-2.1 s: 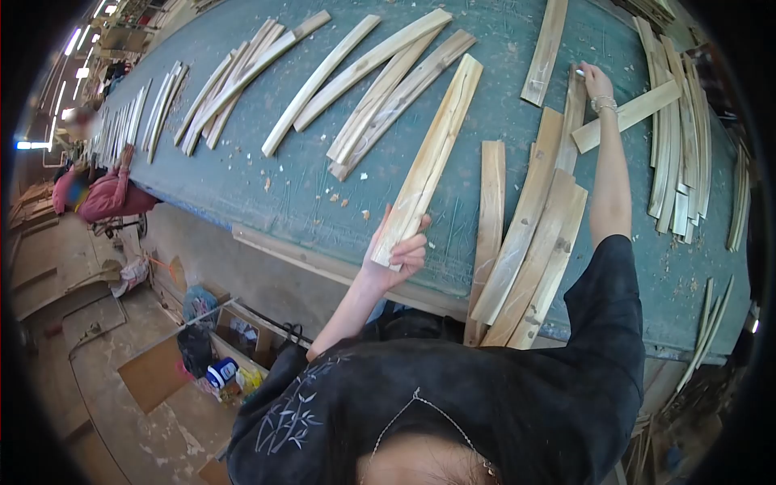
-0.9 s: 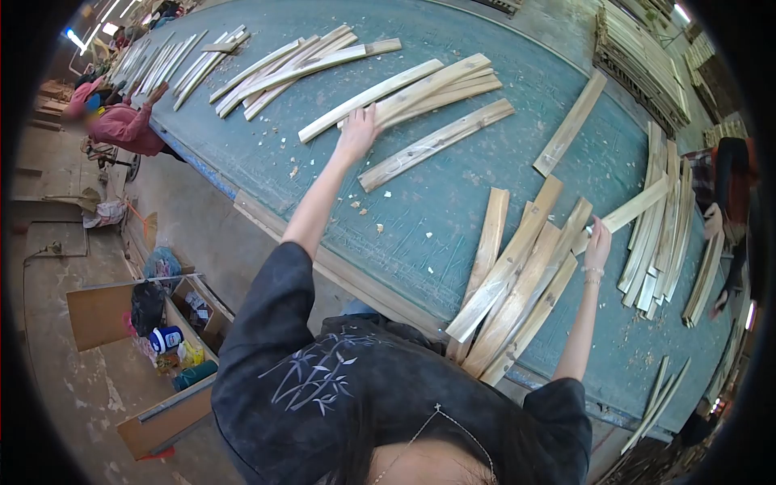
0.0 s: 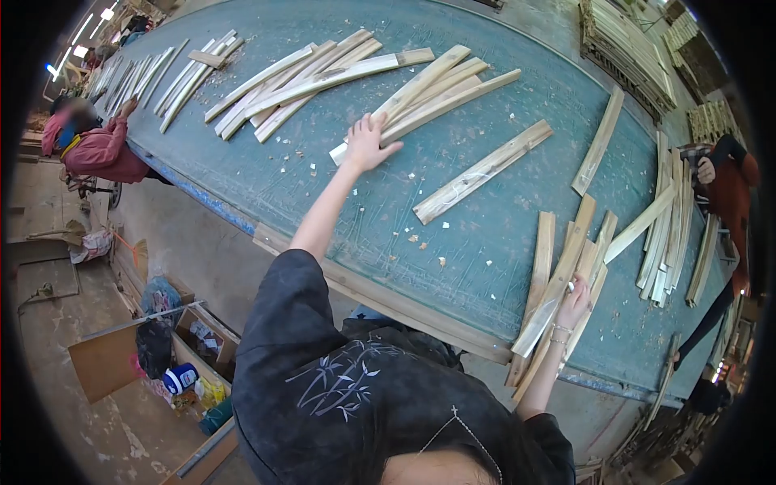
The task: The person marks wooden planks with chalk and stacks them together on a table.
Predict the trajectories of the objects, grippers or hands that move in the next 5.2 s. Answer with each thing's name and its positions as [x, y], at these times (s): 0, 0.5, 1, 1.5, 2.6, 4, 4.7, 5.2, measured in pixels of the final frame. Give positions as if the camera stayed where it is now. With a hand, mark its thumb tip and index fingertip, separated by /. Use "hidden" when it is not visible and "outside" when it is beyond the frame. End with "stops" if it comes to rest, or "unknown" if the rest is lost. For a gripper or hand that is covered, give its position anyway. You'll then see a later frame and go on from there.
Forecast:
white chalk piece: [570, 286] [563, 300] [558, 318] [572, 331] [575, 395] [589, 297] hidden hidden
pale streaked wooden plank: [416, 87] [416, 89] [443, 108] [466, 124] [663, 301] [673, 243] hidden hidden
bunch of pale wooden planks: [430, 103] [427, 105] [462, 123] [471, 146] [647, 300] [652, 235] stops
knotty grey wooden plank: [485, 170] [485, 170] [485, 170] [485, 170] [485, 170] [506, 229] [527, 267] hidden
stack of chalk-marked planks: [560, 291] [562, 292] [564, 299] [581, 317] [589, 336] [566, 303] [543, 276] [489, 253]
left hand: [395, 142]/[382, 114] [397, 143]/[384, 113] [432, 181]/[421, 139] [443, 189]/[428, 144] [646, 326]/[646, 296] [496, 299]/[482, 274] [519, 307]/[502, 287] [475, 298]/[456, 268]
right hand: [581, 283]/[576, 276] [574, 302]/[568, 294] [569, 321]/[565, 312] [576, 336]/[573, 328] [581, 401]/[576, 389] [599, 294]/[586, 294] [578, 292]/[560, 289] [525, 272]/[506, 269]

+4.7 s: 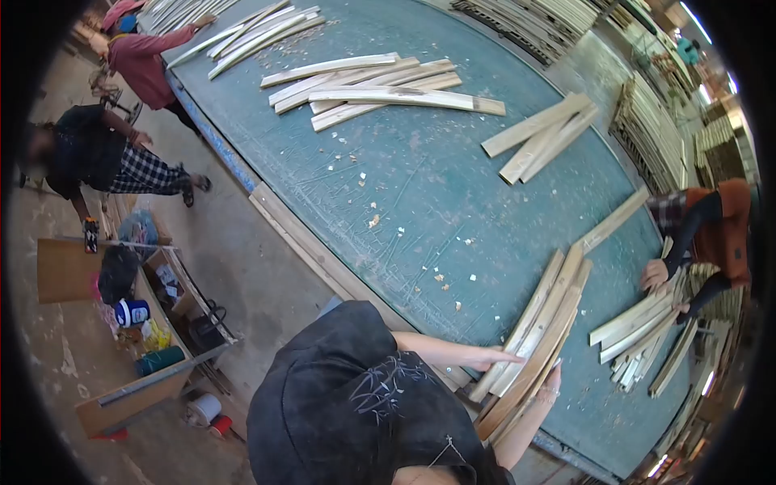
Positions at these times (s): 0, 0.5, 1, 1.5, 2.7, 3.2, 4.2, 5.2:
white chalk piece: hidden hidden [498, 344] [461, 324] [564, 312] [477, 319] [597, 333] [462, 346]
stack of chalk-marked planks: [540, 339] [501, 308] [478, 306] stops
tan wooden plank: hidden hidden [355, 78] [347, 100] hidden hidden hidden hidden
long pale wooden plank: [628, 318] [628, 318] [628, 318] [628, 318] [628, 318] [628, 318] [636, 315] [518, 295]
left hand: [514, 361]/[501, 340] [485, 345]/[472, 314] [379, 142]/[378, 126] [323, 120]/[345, 131] unknown
right hand: [561, 360]/[545, 354] [525, 332]/[508, 325] [509, 346]/[498, 339] [478, 329]/[473, 317] [580, 312]/[564, 318] [488, 318]/[479, 314] [603, 330]/[594, 336] [475, 349]/[458, 337]

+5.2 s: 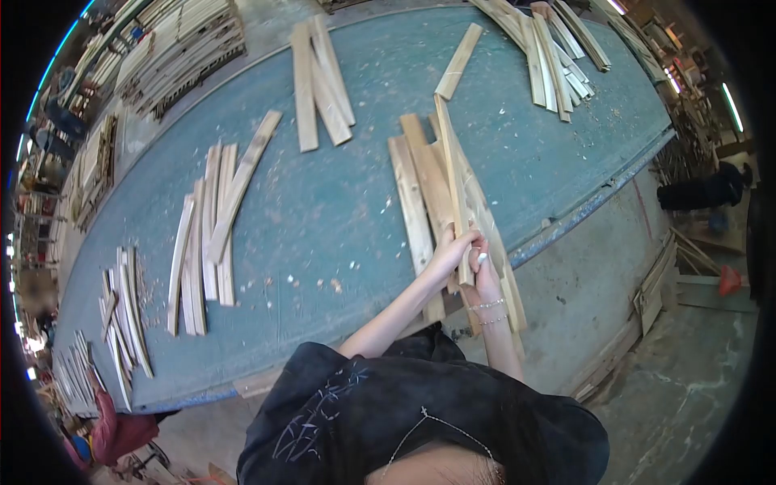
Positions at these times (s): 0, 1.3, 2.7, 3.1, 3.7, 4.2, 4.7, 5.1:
white chalk piece: [481, 257] [338, 237] [289, 292] [273, 279] [253, 262] [238, 282] [245, 287] [240, 317]
long pale wooden plank: [456, 188] [309, 245] [455, 282] [455, 282] hidden hidden hidden hidden
pale plank with dark knot: [240, 184] [237, 192] [283, 252] [344, 154] [309, 106] stops
brown-streaked wooden plank: [226, 224] [226, 224] [226, 224] [217, 214] [220, 211] [253, 237] [256, 239] [255, 260]
pair of tan wooden planks: [198, 255] [198, 255] [198, 255] [198, 255] [198, 255] [197, 259] [201, 255] [237, 289]
left hand: [476, 230]/[470, 224] [224, 259]/[201, 251] [303, 339]/[292, 326] [222, 279]/[197, 274] [208, 289]/[200, 279] [201, 313]/[176, 307] [204, 320]/[194, 318] [236, 338]/[245, 329]
right hand: [490, 245]/[472, 258] [341, 233]/[339, 237] [288, 284]/[290, 293] [351, 201]/[349, 201] [249, 253]/[252, 266] [237, 274]/[239, 288] [246, 281]/[245, 296] [240, 307]/[243, 321]

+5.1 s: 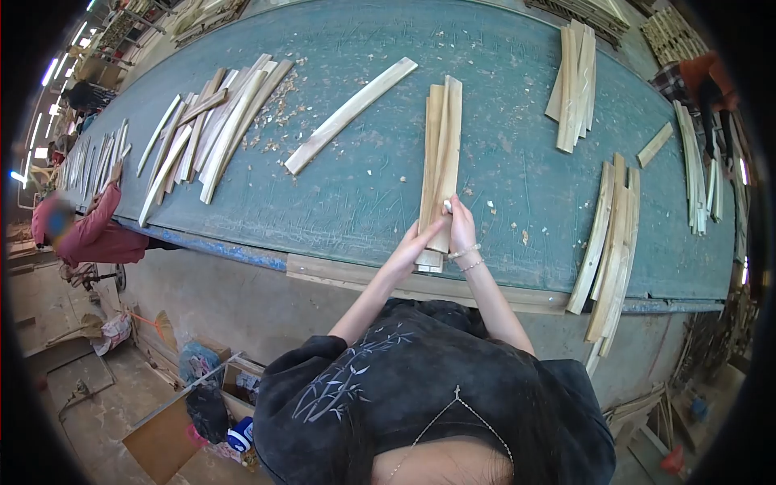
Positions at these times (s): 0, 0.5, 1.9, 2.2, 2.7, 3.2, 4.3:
white chalk piece: [447, 205] [473, 194] [636, 234] [634, 234] [616, 236] [613, 254] hidden
stack of chalk-marked planks: [612, 249] [612, 249] [611, 240] [611, 237] [586, 238] [578, 244] [476, 191]
brown-streaked wooden plank: [449, 164] [435, 169] [623, 239] hidden hidden hidden hidden
pair of tan wooden planks: [432, 176] [446, 197] [612, 240] hidden hidden hidden hidden
whitish wooden plank: [350, 113] [350, 113] [356, 109] [387, 137] [544, 69] [547, 75] [547, 75]
left hand: [432, 221]/[432, 218] [426, 224]/[454, 220] [324, 174]/[304, 158] [397, 187]/[376, 173] [562, 108]/[542, 103] [545, 223]/[541, 231] [169, 235]/[180, 212]
right hand: [457, 196]/[446, 210] [481, 183]/[470, 201] [643, 232]/[631, 237] [632, 226]/[621, 234] [624, 233]/[610, 240] [620, 249]/[612, 256] [305, 90]/[301, 101]

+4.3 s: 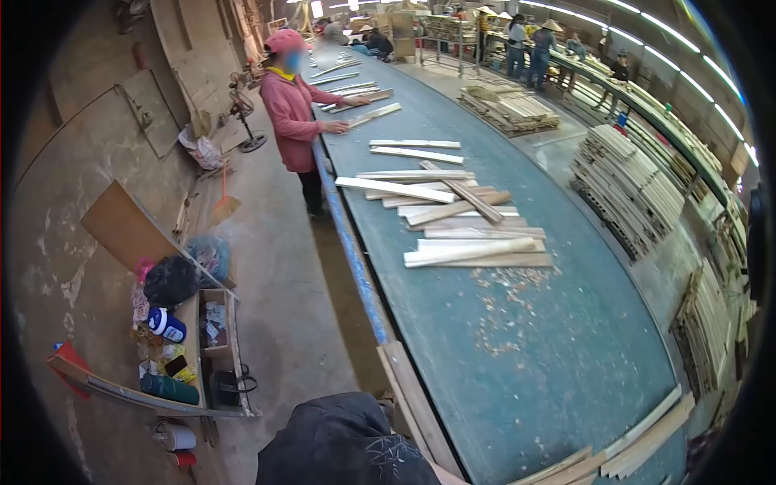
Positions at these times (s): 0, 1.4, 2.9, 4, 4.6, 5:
white chalk piece: hidden [498, 410] hidden [482, 279] [435, 268] [453, 337]
stack of chalk-marked planks: [560, 470] [534, 387] [525, 404] stops
yellowish wooden plank: [491, 259] [491, 259] [490, 276] [460, 279] [463, 281] [478, 325]
left hand: [425, 300]/[436, 287] [422, 261]/[426, 239] [441, 265]/[447, 246] [422, 280]/[421, 284] [423, 284]/[426, 287] [437, 256]/[438, 246]
right hand: [560, 317]/[545, 314] [505, 414]/[490, 405] [436, 268]/[435, 273] [478, 274]/[486, 279] [434, 264]/[436, 271] [459, 338]/[454, 339]

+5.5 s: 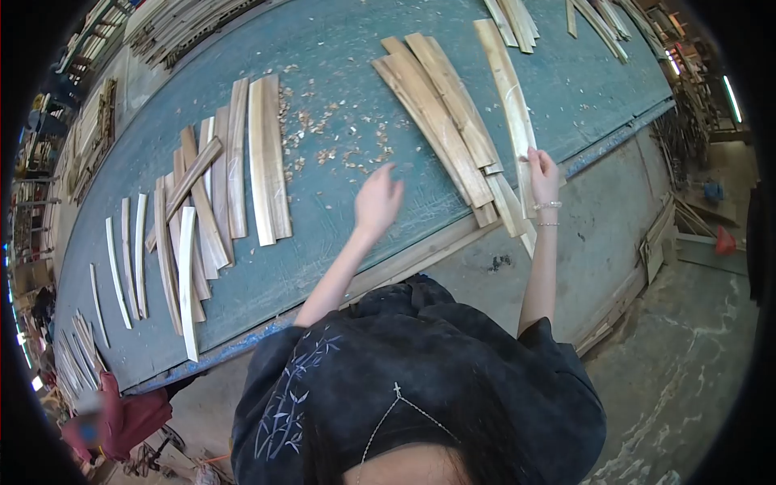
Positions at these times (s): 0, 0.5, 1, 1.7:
white chalk piece: [524, 159] [530, 189] [511, 184] [426, 173]
yellowish wooden plank: [514, 115] [518, 155] [495, 151] [488, 161]
brown wooden plank: [444, 127] [418, 127] [432, 140] [259, 167]
left hand: [400, 184]/[394, 169] [441, 162]/[415, 148] [436, 174]/[460, 182] [261, 228]/[277, 224]
right hand: [531, 149]/[523, 159] [536, 182]/[530, 190] [516, 174]/[519, 178] [432, 165]/[428, 170]

